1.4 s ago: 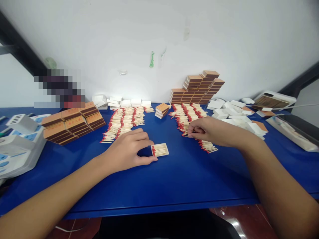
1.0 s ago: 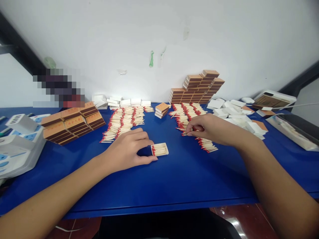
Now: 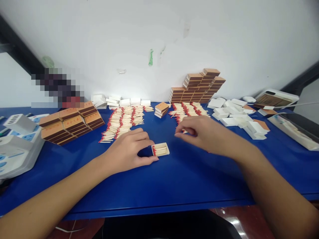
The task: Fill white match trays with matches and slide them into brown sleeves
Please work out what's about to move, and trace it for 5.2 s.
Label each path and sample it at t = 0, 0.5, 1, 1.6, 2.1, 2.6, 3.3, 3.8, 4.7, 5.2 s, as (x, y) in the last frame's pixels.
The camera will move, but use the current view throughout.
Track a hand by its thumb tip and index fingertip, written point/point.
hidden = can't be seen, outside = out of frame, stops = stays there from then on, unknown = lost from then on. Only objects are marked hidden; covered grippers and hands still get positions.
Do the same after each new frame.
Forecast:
red-tipped match: hidden (187, 134) (187, 133) (160, 146) hidden hidden hidden hidden hidden hidden
right hand: (178, 135)/(179, 138) (191, 131)/(190, 135) (190, 132)/(189, 135) (167, 144)/(167, 147) (174, 139)/(175, 141) (168, 146)/(169, 148) (193, 130)/(193, 134) (192, 130)/(195, 133) (185, 132)/(186, 134) (183, 134)/(185, 137)

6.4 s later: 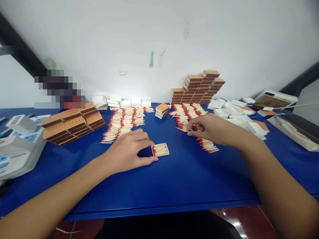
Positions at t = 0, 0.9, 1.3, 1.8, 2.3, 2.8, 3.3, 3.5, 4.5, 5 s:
red-tipped match: (187, 132) (163, 148) hidden hidden hidden hidden hidden hidden hidden hidden
red-tipped match: hidden hidden hidden hidden hidden hidden (187, 132) (176, 136) hidden hidden
right hand: (191, 132)/(191, 134) (168, 149)/(169, 150) (167, 154)/(171, 156) (189, 129)/(189, 132) (188, 133)/(191, 137) (188, 132)/(191, 135) (188, 132)/(192, 135) (177, 137)/(179, 139) (191, 129)/(188, 133) (190, 130)/(189, 134)

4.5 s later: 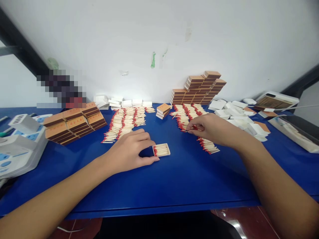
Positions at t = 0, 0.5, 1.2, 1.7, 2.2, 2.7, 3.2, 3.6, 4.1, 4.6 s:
red-tipped match: hidden hidden (187, 133) (160, 147) hidden hidden hidden hidden hidden hidden
red-tipped match: hidden hidden hidden hidden hidden hidden (185, 131) (172, 138) hidden hidden
right hand: (192, 130)/(189, 133) (191, 130)/(190, 135) (189, 131)/(190, 135) (160, 148)/(164, 150) (191, 128)/(193, 130) (188, 130)/(190, 134) (187, 130)/(188, 133) (174, 138)/(176, 140) (174, 140)/(172, 142) (189, 128)/(187, 131)

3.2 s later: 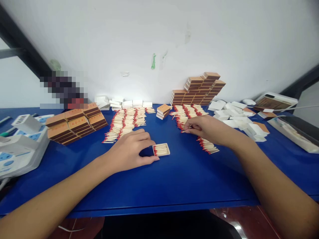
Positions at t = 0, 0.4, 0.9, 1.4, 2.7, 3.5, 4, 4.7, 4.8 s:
red-tipped match: (185, 131) (172, 138) hidden hidden hidden hidden hidden hidden hidden
red-tipped match: hidden hidden hidden (188, 130) (162, 146) hidden hidden hidden hidden
right hand: (187, 130)/(188, 133) (174, 138)/(176, 140) (174, 140)/(172, 142) (189, 129)/(187, 131) (167, 143)/(167, 145) (163, 149)/(161, 153) (166, 151)/(159, 157) (164, 151)/(167, 155) (164, 152)/(167, 155)

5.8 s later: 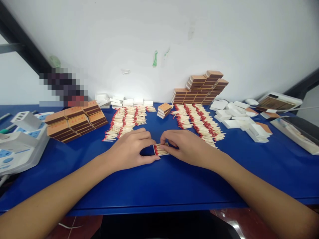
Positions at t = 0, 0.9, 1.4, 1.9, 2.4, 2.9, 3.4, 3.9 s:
white match tray: (161, 150) (162, 150) (158, 145) (150, 131) (143, 120) (148, 126) (149, 128) hidden
brown matchbox sleeve: (164, 108) (164, 108) (164, 108) (164, 108) (165, 113) (162, 124) (160, 126) (146, 132)
left hand: (159, 156)/(156, 148) (158, 156)/(156, 148) (156, 152)/(154, 144) (148, 137)/(145, 131) (141, 127)/(137, 119) (144, 134)/(143, 124) (146, 137)/(144, 124) (150, 146)/(145, 128)
right hand: (161, 146)/(164, 147) (161, 146)/(165, 146) (176, 110)/(176, 110) (166, 111)/(161, 105) (169, 119)/(163, 110) (166, 131)/(160, 119) (163, 133)/(157, 121) (151, 147)/(143, 116)

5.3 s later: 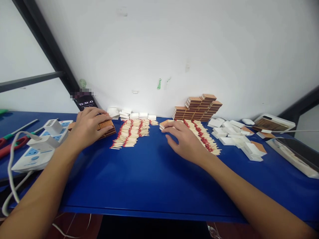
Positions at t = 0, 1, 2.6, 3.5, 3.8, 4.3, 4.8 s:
brown matchbox sleeve: (104, 123) (104, 116) stops
white match tray: (152, 117) (152, 117) hidden (162, 149) (162, 149) (164, 151) (166, 152)
red-tipped match: hidden hidden hidden hidden (186, 142) (182, 142) (166, 149)
right hand: (169, 135)/(161, 133) (181, 122)/(181, 125) (182, 122)/(181, 126) (189, 141)/(189, 143) (189, 142)/(189, 144) (186, 143)/(187, 145) (170, 151)/(172, 151)

